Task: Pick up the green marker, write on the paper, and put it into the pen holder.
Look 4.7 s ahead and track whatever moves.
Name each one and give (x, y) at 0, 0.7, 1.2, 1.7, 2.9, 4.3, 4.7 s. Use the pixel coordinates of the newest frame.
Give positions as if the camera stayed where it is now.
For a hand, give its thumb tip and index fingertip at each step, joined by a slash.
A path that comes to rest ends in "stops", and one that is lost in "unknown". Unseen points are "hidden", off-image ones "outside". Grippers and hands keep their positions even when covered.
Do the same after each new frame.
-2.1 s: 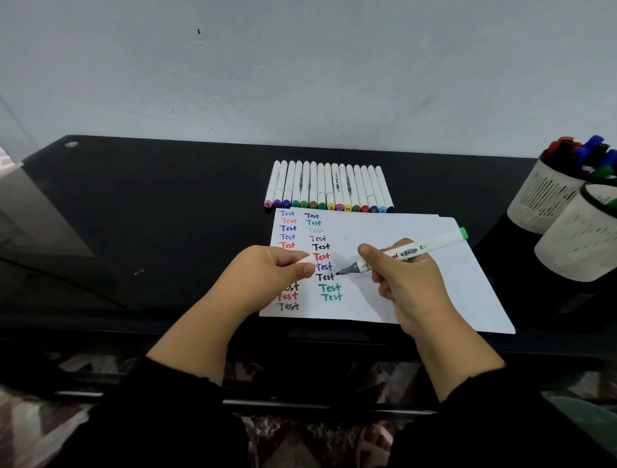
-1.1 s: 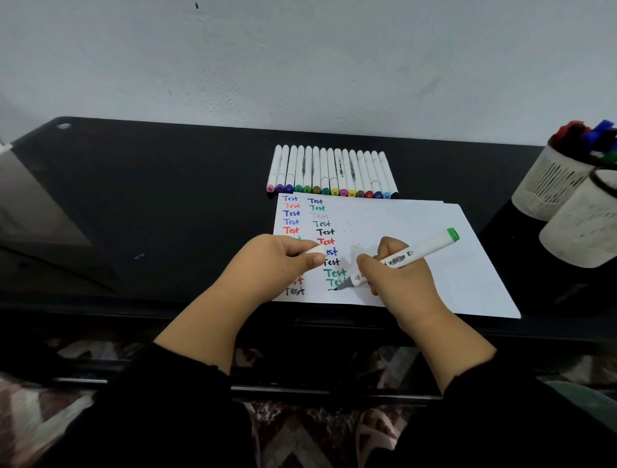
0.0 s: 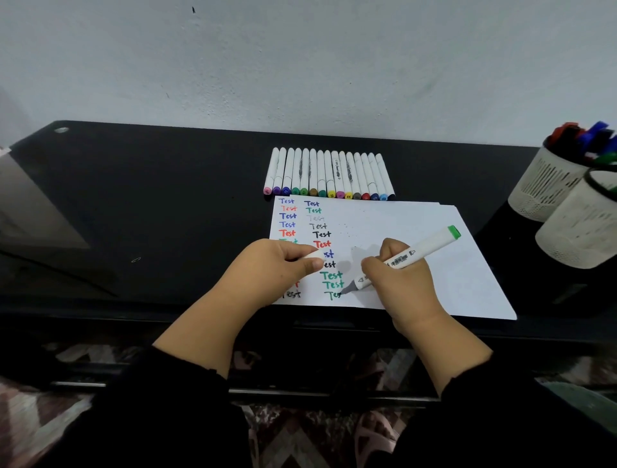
white marker with green ends: (402, 259) (410, 254) (412, 244) (403, 237) (384, 228) outside outside
left hand: (323, 257)/(320, 245) (325, 259)/(323, 248) (339, 265)/(343, 254) (352, 251)/(350, 249) (354, 237)/(355, 231) (463, 246)/(446, 215) (463, 244)/(446, 214)
right hand: (365, 260)/(391, 267) (372, 254)/(400, 263) (369, 231)/(402, 249) (365, 215)/(381, 242) (396, 223)/(415, 198) outside outside

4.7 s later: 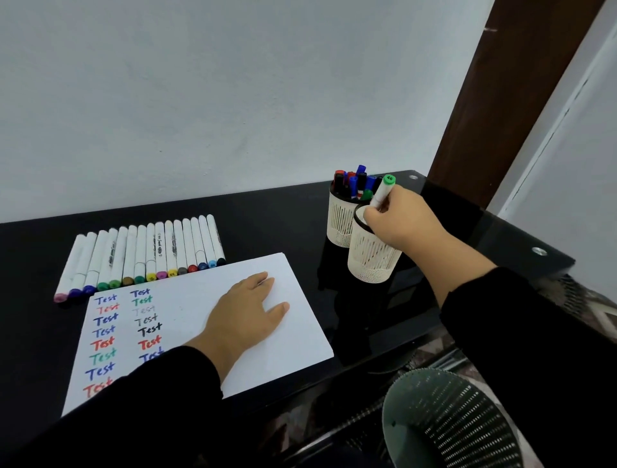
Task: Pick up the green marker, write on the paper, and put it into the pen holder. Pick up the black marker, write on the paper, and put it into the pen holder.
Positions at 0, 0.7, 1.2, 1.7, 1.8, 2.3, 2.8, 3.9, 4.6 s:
white marker with green ends: (381, 195) (370, 207) (376, 209) (391, 222) (395, 224) (395, 224) (395, 224) (395, 224) hidden
white marker with black ends: (216, 239) (216, 239) (216, 239) (216, 239) (216, 239) (216, 239) (213, 237) (192, 285) (194, 284)
left hand: (284, 294)/(269, 266) (284, 296)/(269, 268) (284, 298)/(270, 269) (232, 301)/(234, 263) (214, 303)/(213, 265) (190, 302)/(181, 268) (189, 305)/(180, 269) (145, 306)/(143, 278) (146, 309)/(148, 288)
right hand: (368, 204)/(376, 211) (360, 217)/(371, 221) (361, 209)/(366, 211) (312, 198)/(321, 206) (291, 208)/(300, 214) (224, 245)/(227, 242) (218, 249)/(226, 252) (228, 256)/(228, 271) (159, 269)/(164, 286)

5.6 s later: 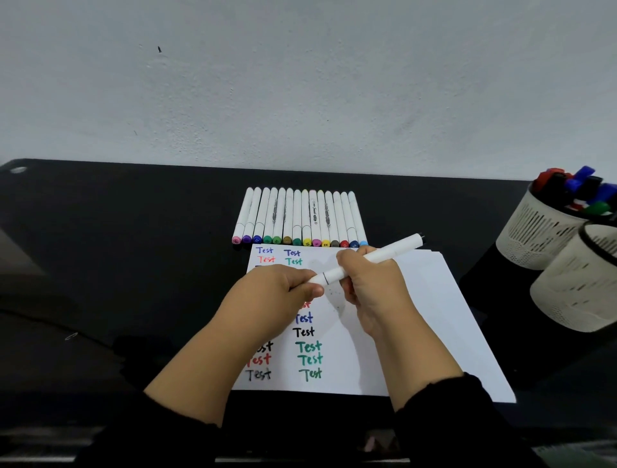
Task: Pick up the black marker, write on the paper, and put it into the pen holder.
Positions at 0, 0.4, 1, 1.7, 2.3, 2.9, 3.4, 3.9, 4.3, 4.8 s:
white marker with black ends: (366, 262) (365, 261) (398, 252) (367, 231) (362, 234) (368, 233) (369, 232) stops
left hand: (321, 281)/(321, 270) (318, 281)/(318, 278) (301, 272)/(294, 259) (290, 256)/(282, 239) (294, 257)/(286, 239) (299, 259)/(292, 240) (301, 260)/(293, 242) (301, 261)/(295, 243) (302, 265)/(296, 248) (301, 266)/(295, 249)
right hand: (337, 255)/(351, 261) (338, 255)/(348, 258) (369, 241)/(368, 250) (339, 229)/(351, 236) (336, 232)/(349, 239) (341, 235)/(354, 240) (343, 235)/(356, 240) (345, 236)/(359, 240) stops

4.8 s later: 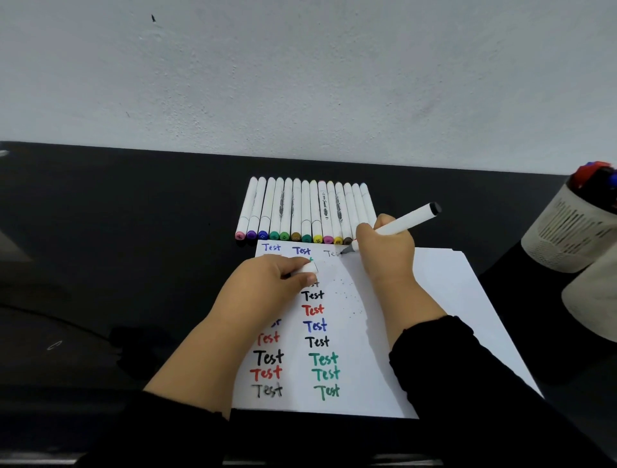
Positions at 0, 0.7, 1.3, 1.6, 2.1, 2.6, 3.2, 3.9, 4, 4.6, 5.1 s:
white marker with black ends: (393, 229) (389, 232) (373, 236) (371, 237) (369, 234) (331, 240) (535, 222) outside outside outside outside
left hand: (314, 267)/(306, 247) (319, 267)/(312, 249) (328, 267)/(324, 250) (321, 259)/(318, 250) (321, 255)/(318, 244) (305, 251)/(305, 249) (436, 217)/(416, 196) (465, 299)/(440, 259) stops
right hand: (365, 231)/(382, 239) (352, 229)/(375, 239) (328, 235)/(359, 246) (322, 233)/(354, 243) (321, 230)/(352, 240) (346, 242)/(349, 222) (518, 221)/(516, 208) outside outside outside outside

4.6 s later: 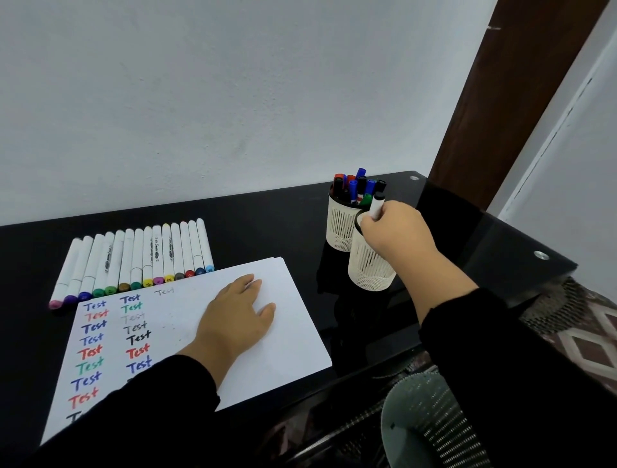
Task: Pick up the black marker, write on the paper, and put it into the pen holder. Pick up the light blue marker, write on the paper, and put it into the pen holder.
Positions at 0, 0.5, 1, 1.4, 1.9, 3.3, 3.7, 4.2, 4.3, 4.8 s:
white marker with light blue ends: (204, 245) (204, 245) (204, 245) (204, 245) (204, 245) (204, 279) (195, 291) (199, 286) stops
left hand: (272, 296)/(256, 268) (272, 298)/(256, 271) (233, 299)/(222, 270) (179, 310)/(163, 279) (174, 310)/(162, 275) (164, 312)/(136, 268) (138, 327)/(145, 308) (148, 320)/(153, 304) (152, 323)/(155, 304) (148, 329)/(149, 338)
right hand: (371, 212)/(375, 223) (369, 210)/(376, 208) (341, 187)/(351, 188) (248, 219)/(260, 222) (205, 248)/(216, 249) (241, 262)/(238, 274) (221, 258)/(203, 277) (151, 282)/(159, 295) (158, 284)/(163, 293) (157, 294)/(170, 299)

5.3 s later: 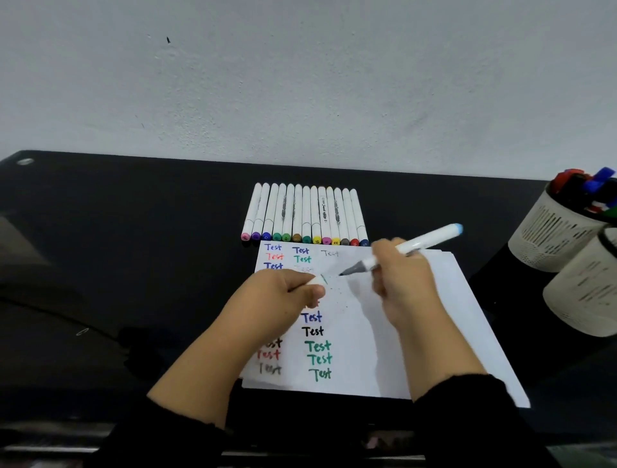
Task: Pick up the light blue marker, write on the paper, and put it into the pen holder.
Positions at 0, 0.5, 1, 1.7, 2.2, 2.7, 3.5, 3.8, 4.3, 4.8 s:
white marker with light blue ends: (405, 248) (399, 244) (384, 235) (376, 238) (387, 236) (385, 236) (387, 236) (390, 234) (382, 234) (367, 242)
left hand: (324, 280)/(325, 285) (323, 282)/(322, 291) (319, 272)/(312, 264) (319, 276)/(309, 258) (319, 275)/(310, 259) (319, 275)/(309, 260) (320, 276)/(310, 259) (320, 276)/(310, 260) (321, 277)/(318, 262) (326, 276)/(326, 280)
right hand: (369, 251)/(382, 256) (368, 232)/(369, 244) (349, 231)/(363, 240) (345, 236)/(359, 245) (353, 236)/(366, 244) (352, 237)/(365, 245) (358, 233)/(369, 243) (359, 234)/(370, 243) (340, 235)/(356, 243) (321, 243)/(347, 253)

